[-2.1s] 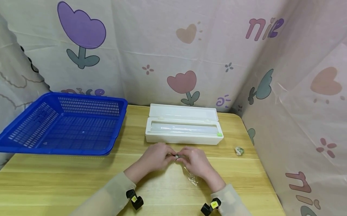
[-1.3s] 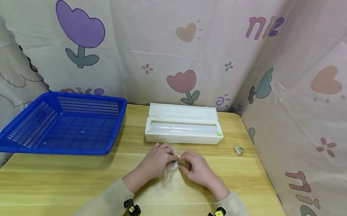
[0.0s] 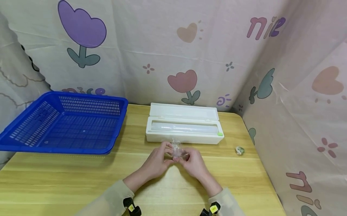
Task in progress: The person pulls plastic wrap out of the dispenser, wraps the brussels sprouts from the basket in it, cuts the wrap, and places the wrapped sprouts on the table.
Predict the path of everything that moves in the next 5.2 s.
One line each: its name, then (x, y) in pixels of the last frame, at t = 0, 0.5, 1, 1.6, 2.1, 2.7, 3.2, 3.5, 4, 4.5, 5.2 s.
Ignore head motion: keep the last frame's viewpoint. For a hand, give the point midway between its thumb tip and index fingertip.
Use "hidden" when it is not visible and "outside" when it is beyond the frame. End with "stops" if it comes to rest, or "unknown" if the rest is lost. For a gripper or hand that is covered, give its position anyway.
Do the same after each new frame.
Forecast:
brussels sprout in clear plastic wrap: (176, 156) (176, 156) (176, 156) (177, 159) (177, 160) (177, 163) (175, 166) (175, 165) (176, 162) (175, 162) (176, 169)
left hand: (171, 157) (173, 157) (175, 159) (174, 164) (173, 165) (174, 162) (172, 165) (173, 164) (173, 166) (174, 164) (173, 169)
right hand: (172, 157) (172, 159) (173, 158) (175, 157) (174, 161) (172, 166) (172, 166) (172, 164) (171, 164) (171, 167) (170, 170)

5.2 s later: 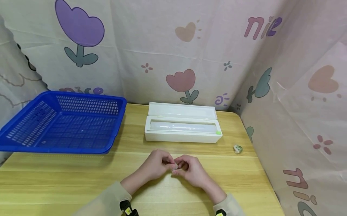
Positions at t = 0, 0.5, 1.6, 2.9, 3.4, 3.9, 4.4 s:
brussels sprout in clear plastic wrap: (175, 167) (172, 170) (177, 160) (174, 164) (176, 159) stops
right hand: (170, 169) (169, 171) (173, 162) (170, 170) (171, 164) stops

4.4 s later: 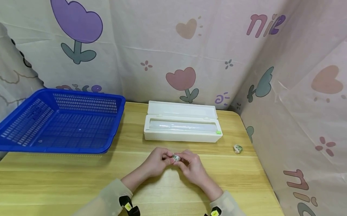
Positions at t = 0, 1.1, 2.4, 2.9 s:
brussels sprout in clear plastic wrap: (177, 158) (213, 155) (242, 158) hidden
left hand: (171, 162) (169, 158) (164, 159) unknown
right hand: (170, 161) (208, 158) (240, 160) unknown

